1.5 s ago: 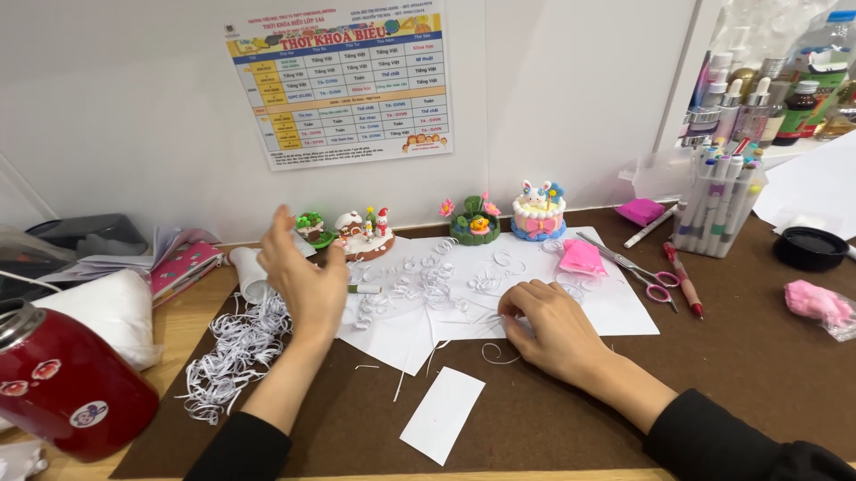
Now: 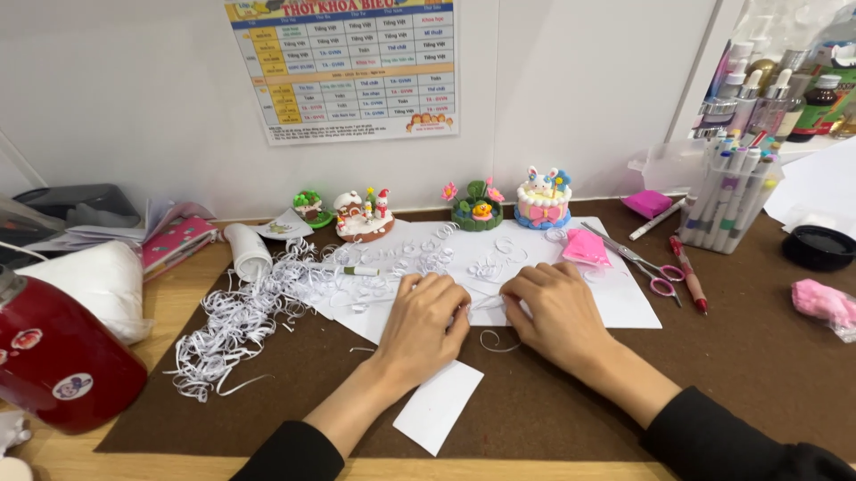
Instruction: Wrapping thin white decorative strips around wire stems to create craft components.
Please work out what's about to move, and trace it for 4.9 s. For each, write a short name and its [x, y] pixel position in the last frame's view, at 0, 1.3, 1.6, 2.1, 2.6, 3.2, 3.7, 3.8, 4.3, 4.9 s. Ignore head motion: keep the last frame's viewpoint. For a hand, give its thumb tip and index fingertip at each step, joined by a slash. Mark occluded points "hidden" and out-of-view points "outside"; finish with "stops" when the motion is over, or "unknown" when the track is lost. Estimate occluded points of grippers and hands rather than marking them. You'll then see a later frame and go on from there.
thin white paper strip: [484, 299] [484, 298] [483, 293] [480, 302] [475, 283] [481, 282] [481, 303] [489, 303] [476, 302] [479, 302]
left hand: [464, 309]/[466, 310] [461, 304]/[466, 302] [432, 286]/[437, 289] [471, 304]/[477, 300] [399, 267]/[406, 263] [449, 277]/[454, 288] [439, 283]/[442, 263] [479, 325]/[484, 302] [462, 305]/[466, 307] [466, 303]/[469, 305]
right hand: [506, 298]/[509, 298] [505, 293]/[512, 298] [534, 282]/[534, 284] [490, 303]/[490, 306] [552, 275]/[554, 275] [513, 291]/[510, 283] [508, 305]/[498, 297] [504, 305]/[501, 302] [492, 312]/[476, 293] [494, 307]/[486, 291]

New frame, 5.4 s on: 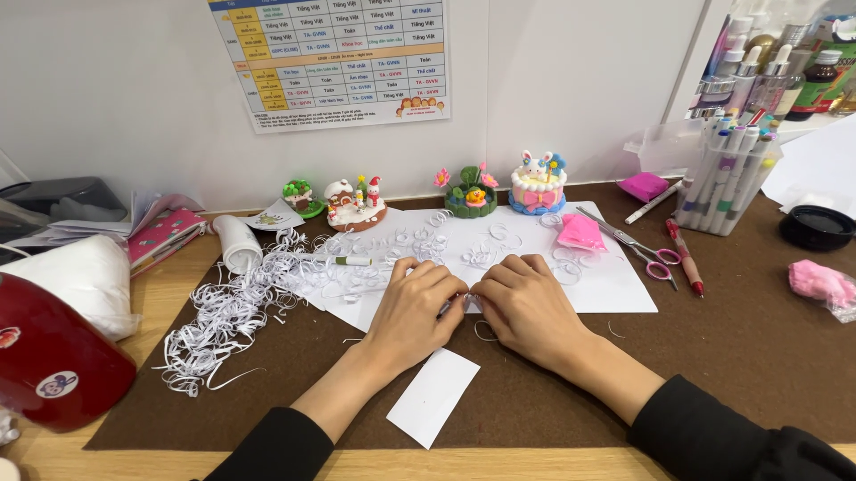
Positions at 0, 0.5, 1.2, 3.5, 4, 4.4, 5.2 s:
thin white paper strip: [469, 297] [487, 273] [468, 295] hidden [455, 401] [453, 380] [509, 331]
left hand: [462, 296]/[465, 297] [447, 290]/[451, 293] [459, 296]/[461, 299] [456, 297]/[453, 298] [441, 398]/[435, 405] [418, 366]/[414, 376] [499, 337]/[501, 334]
right hand: [483, 297]/[484, 303] [527, 263]/[523, 255] [477, 300]/[481, 298] unknown

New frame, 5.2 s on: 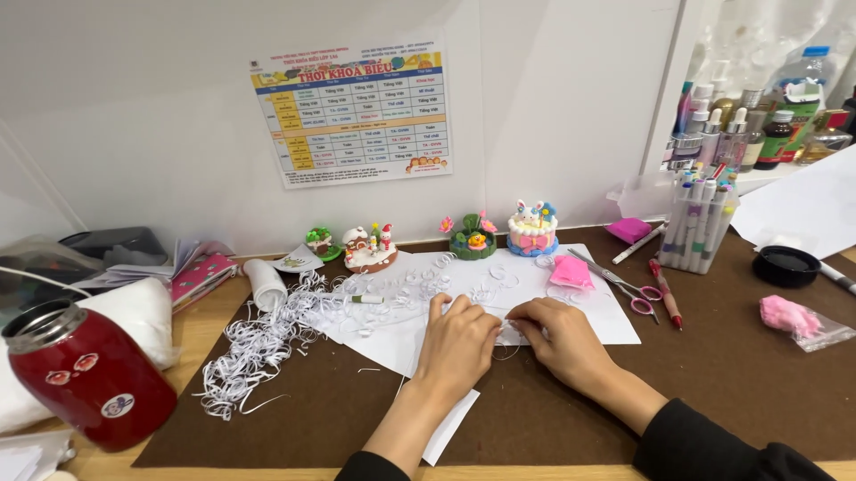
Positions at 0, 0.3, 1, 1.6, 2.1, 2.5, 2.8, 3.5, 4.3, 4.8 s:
thin white paper strip: [506, 325] [519, 303] [522, 293] [522, 287] [533, 277] [527, 285] [536, 275] [534, 286] [537, 270] [522, 291]
left hand: [496, 329]/[498, 327] [494, 315]/[493, 320] [516, 293]/[517, 298] [512, 288]/[513, 291] [501, 283]/[504, 287] [517, 286]/[519, 288] [512, 287]/[511, 290] [523, 284]/[525, 282] [451, 264]/[451, 264] [510, 301]/[499, 302]
right hand: [520, 321]/[511, 318] [538, 299]/[539, 299] [532, 296]/[536, 305] [531, 294]/[528, 290] [565, 276]/[561, 267] [538, 288]/[534, 290] [568, 272]/[564, 269] [544, 286]/[540, 290] [613, 259]/[608, 255] [539, 301]/[530, 285]

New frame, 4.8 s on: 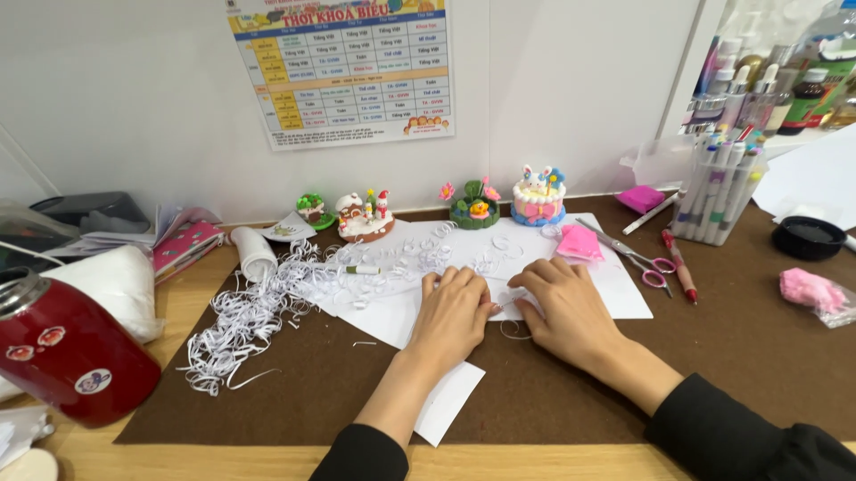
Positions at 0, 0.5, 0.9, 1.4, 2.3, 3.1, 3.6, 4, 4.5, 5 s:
thin white paper strip: [506, 297] [507, 298] [512, 285] [531, 277] [537, 276] [520, 277] [518, 281] [528, 276] [523, 269] [529, 276]
left hand: [494, 307]/[483, 309] [502, 295]/[502, 297] [494, 294]/[494, 298] [451, 280]/[455, 283] [470, 275]/[475, 286] [491, 281]/[493, 279] [507, 285]/[512, 281] [455, 269]/[460, 267] [508, 269]/[511, 257] [522, 277]/[527, 281]
right hand: [523, 305]/[513, 290] [518, 303]/[519, 302] [534, 282]/[536, 283] [606, 248]/[606, 249] [606, 246]/[605, 250] [544, 267]/[547, 272] [526, 279]/[528, 286] [594, 244]/[596, 250] [543, 264]/[537, 263] [545, 264]/[538, 260]

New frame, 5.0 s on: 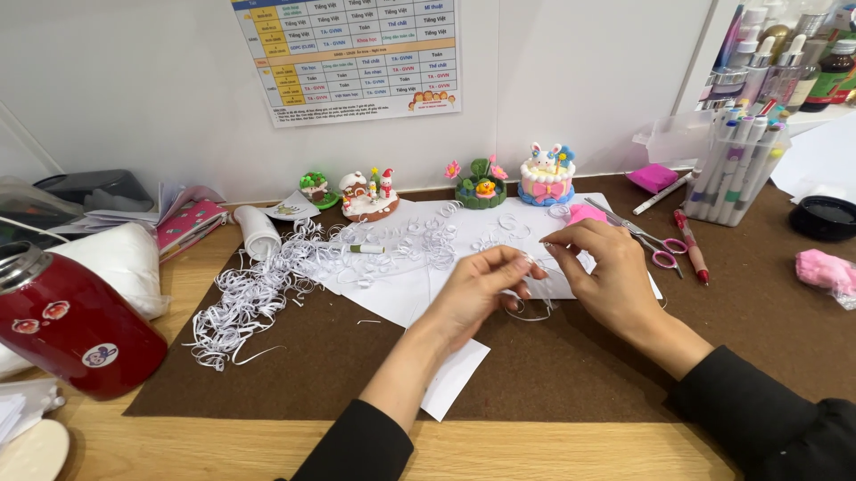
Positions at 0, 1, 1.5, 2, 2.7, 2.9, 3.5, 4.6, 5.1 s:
thin white paper strip: [538, 258] [523, 274] [518, 273] [520, 271] [543, 261] [526, 268] [519, 282] [511, 259] [518, 261]
left hand: [530, 259]/[535, 264] [517, 279]/[520, 267] [511, 285]/[508, 266] [509, 279]/[509, 279] [502, 285]/[500, 290] [504, 283]/[502, 289] [511, 289]/[510, 294] [492, 272]/[489, 254] [497, 273]/[497, 273]
right hand: [554, 247]/[547, 243] [534, 278]/[535, 275] [531, 272]/[532, 271] [533, 268]/[532, 266] [578, 241]/[580, 243] [536, 274]/[532, 258] [527, 284]/[531, 284] [535, 278]/[537, 273] [543, 267]/[541, 263]

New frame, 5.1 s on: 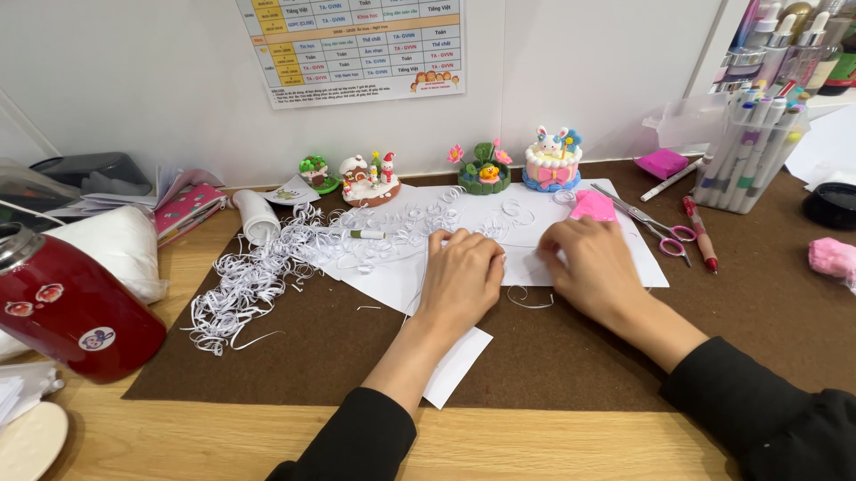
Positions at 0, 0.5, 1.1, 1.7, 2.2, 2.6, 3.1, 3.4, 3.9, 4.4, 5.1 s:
thin white paper strip: [522, 249] [516, 258] [533, 246] [521, 261] [504, 245] [519, 251] [514, 255] [513, 260] [513, 255] [527, 243] [516, 252]
left hand: [500, 260]/[500, 260] [509, 259]/[512, 259] [493, 258]/[491, 261] [506, 265]/[506, 263] [439, 247]/[433, 208] [505, 272]/[519, 238] [505, 260]/[507, 261] [506, 262]/[508, 264] [499, 259]/[499, 264] [488, 254]/[489, 256] [504, 261]/[507, 263]
right hand: [547, 255]/[545, 251] [528, 264]/[527, 257] [583, 234]/[586, 234] [537, 259]/[546, 263] [539, 260]/[536, 244] [533, 259]/[536, 255] [524, 255]/[523, 250] [524, 260]/[529, 264] [522, 262]/[524, 250] [569, 234]/[566, 233] [527, 252]/[527, 257]

